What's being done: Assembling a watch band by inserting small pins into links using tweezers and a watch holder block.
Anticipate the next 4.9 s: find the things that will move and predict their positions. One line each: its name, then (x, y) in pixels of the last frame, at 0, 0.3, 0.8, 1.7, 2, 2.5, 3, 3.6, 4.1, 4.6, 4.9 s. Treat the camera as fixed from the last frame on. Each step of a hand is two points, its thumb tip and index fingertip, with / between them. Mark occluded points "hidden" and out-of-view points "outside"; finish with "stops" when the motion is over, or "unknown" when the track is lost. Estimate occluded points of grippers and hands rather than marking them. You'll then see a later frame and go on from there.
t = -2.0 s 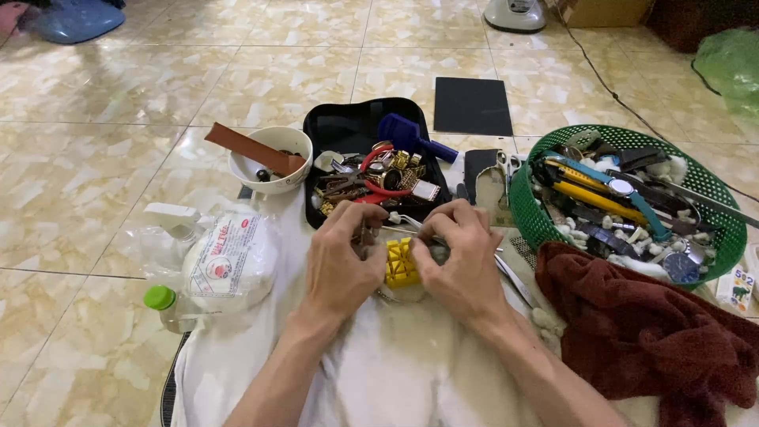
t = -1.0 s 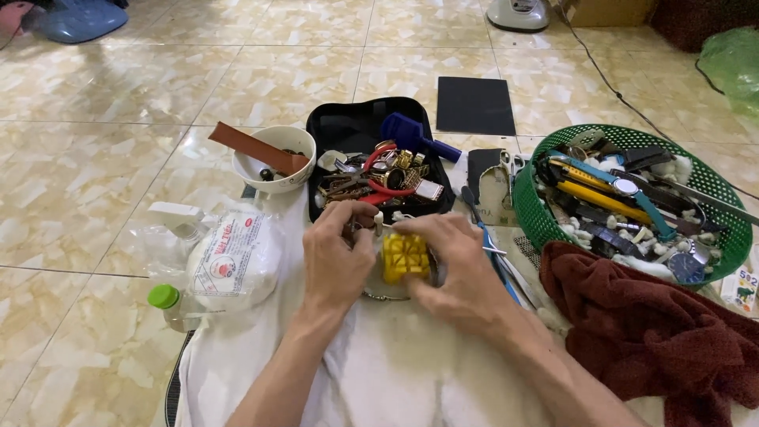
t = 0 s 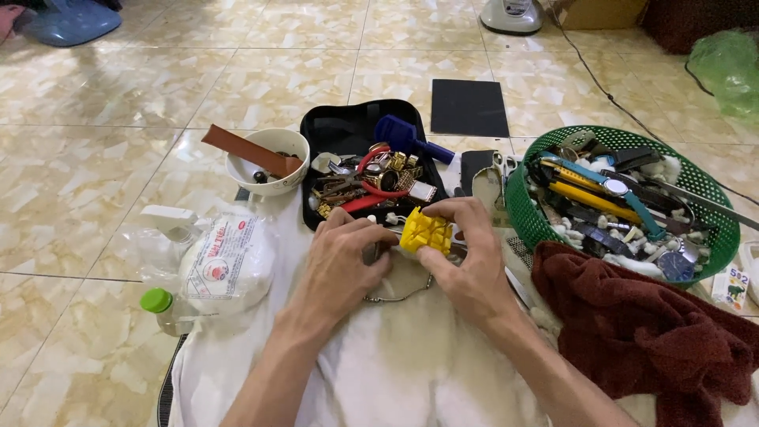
yellow watch band holder block: (426, 232) (424, 232) (421, 237) (383, 255) stops
metal link watch band: (398, 298) (397, 297) (388, 294) (359, 294) (356, 295) (360, 300) (362, 298) (371, 301) (368, 298) (356, 300) (363, 306)
left hand: (392, 251)/(399, 243) (387, 245)/(398, 238) (384, 249)/(389, 242) (342, 258)/(353, 255) (334, 272)/(337, 270) (336, 257)/(334, 262) (351, 273)/(342, 273) (360, 253)/(351, 249) (366, 248)/(368, 236) (380, 244)/(378, 234) (383, 240)/(381, 236)
right hand: (423, 251)/(427, 210) (420, 253)/(425, 212) (416, 258)/(420, 216) (390, 281)/(373, 252) (381, 285)/(371, 257) (405, 267)/(397, 254) (421, 294)/(424, 288) (412, 307)/(421, 305) (406, 300)/(415, 299) (378, 308)/(384, 301) (393, 264)/(397, 250)

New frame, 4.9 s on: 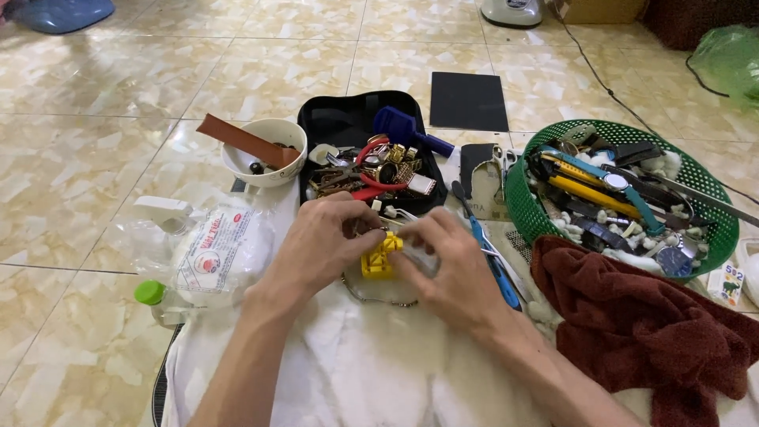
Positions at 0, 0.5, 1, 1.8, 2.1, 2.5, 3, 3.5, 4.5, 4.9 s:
yellow watch band holder block: (381, 256) (383, 256) (381, 261) (385, 253) (389, 252) (389, 246) (386, 250) (390, 254) (402, 252) (404, 251)
metal link watch band: (362, 299) (362, 301) (362, 300) (353, 291) (357, 293) (349, 302) (328, 307) (321, 310) (325, 310) (328, 312)
left hand: (383, 233)/(381, 229) (382, 234)/(386, 227) (389, 242)/(388, 227) (365, 223)/(367, 220) (355, 206)/(362, 207) (353, 202)/(352, 200) (359, 198)/(366, 214) (374, 245)/(377, 225) (367, 248)/(381, 236) (366, 253)/(374, 237)
right hand: (392, 256)/(396, 243) (381, 277)/(388, 220) (396, 243)/(393, 231) (376, 279)/(383, 231) (383, 277)/(384, 231) (389, 269)/(386, 222) (374, 269)/(365, 240) (372, 274)/(376, 235) (406, 277)/(395, 231) (410, 275)/(399, 232)

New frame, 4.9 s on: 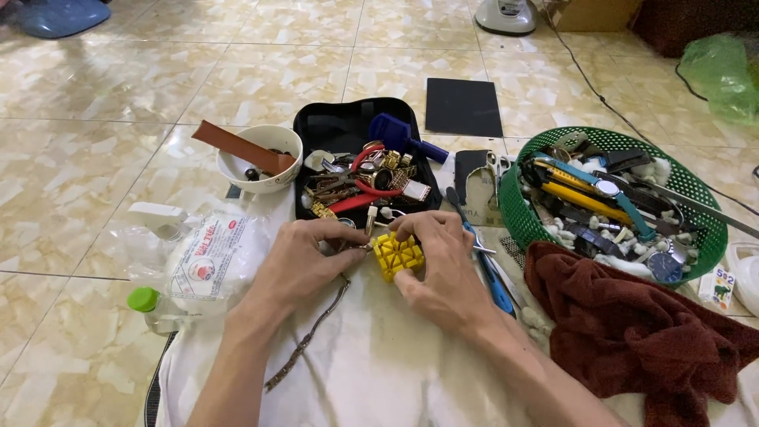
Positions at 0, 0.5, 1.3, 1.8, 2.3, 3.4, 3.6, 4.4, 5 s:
left hand: (360, 257)/(369, 241) (365, 256)/(367, 245) (343, 223)/(362, 213) (375, 225)/(369, 220) (363, 226)/(359, 221) stops

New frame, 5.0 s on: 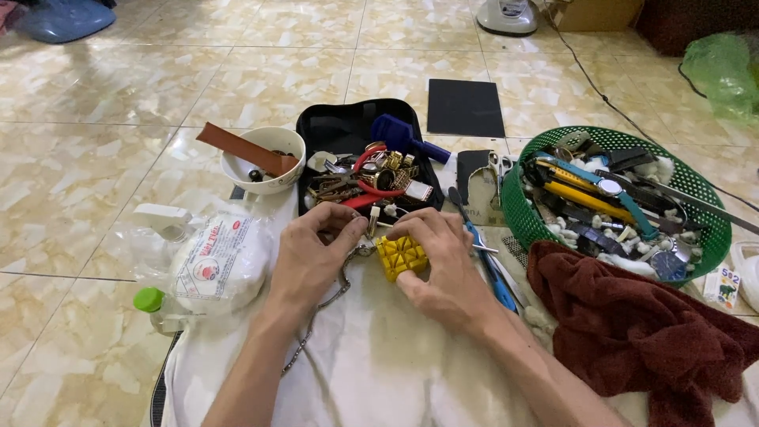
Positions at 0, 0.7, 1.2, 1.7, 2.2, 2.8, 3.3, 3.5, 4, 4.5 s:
left hand: (363, 226)/(361, 225) (372, 231)/(363, 227) (377, 241)/(368, 235) (377, 239)/(373, 236) (379, 238)/(372, 236) (376, 237)/(369, 234) (376, 235)/(358, 233) (378, 234)/(360, 233) (381, 233)/(370, 231) (384, 231)/(369, 230)

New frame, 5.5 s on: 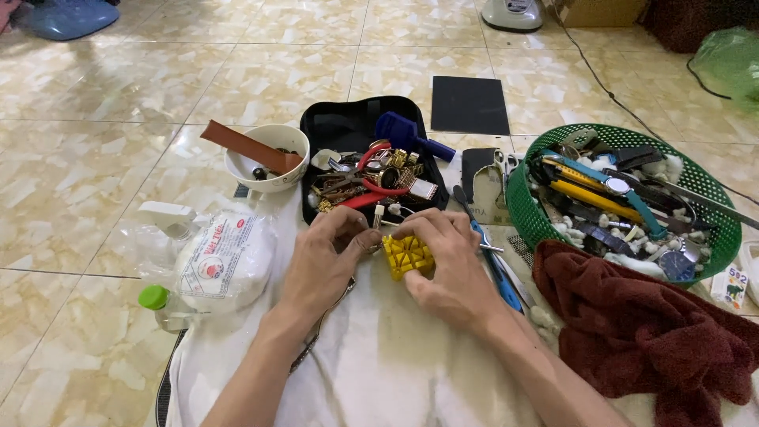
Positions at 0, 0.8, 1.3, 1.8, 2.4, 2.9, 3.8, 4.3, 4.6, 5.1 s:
metal link watch band: (323, 318) (322, 318) (319, 320) (317, 324) (314, 329) stops
small watchmaker's hammer: (486, 247) (486, 247) (434, 229) (434, 224) (437, 223) (433, 216) (428, 220) (428, 220) (424, 230) (425, 233)
left hand: (382, 231)/(369, 233) (382, 239)/(373, 235) (378, 241)/(373, 237) (378, 245)/(379, 233) (378, 243)/(384, 234) (380, 243)/(383, 236) (379, 242)/(382, 231) (376, 251)/(384, 229) stops
right hand: (406, 278)/(391, 232) (406, 277)/(392, 235) (440, 246)/(431, 227) (446, 227)/(444, 224) (450, 226)/(449, 223) (455, 216)/(443, 216) (450, 222)/(435, 217) (454, 234)/(445, 214) (447, 240)/(438, 227) (447, 246)/(438, 233)

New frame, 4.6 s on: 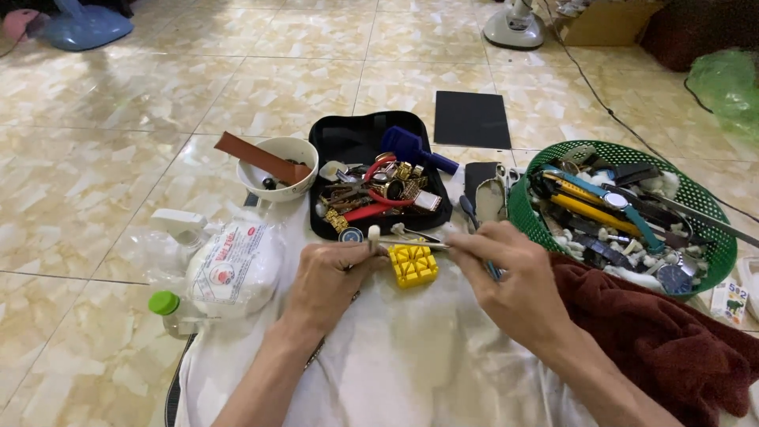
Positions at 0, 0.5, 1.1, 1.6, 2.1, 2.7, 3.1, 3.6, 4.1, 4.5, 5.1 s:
small watchmaker's hammer: (432, 244) (433, 247) (435, 243) (429, 252) (430, 252) (439, 233) (437, 238) (443, 236) (441, 239) (439, 231) (430, 250)
right hand: (454, 254)/(445, 242) (453, 260)/(445, 247) (460, 258)/(450, 240) (450, 265)/(442, 249) (453, 262)/(443, 245) (467, 246)/(460, 228) (461, 248)/(452, 235) (470, 250)/(461, 235) (465, 252)/(458, 238) (470, 248)/(459, 227) (459, 260)/(448, 246)

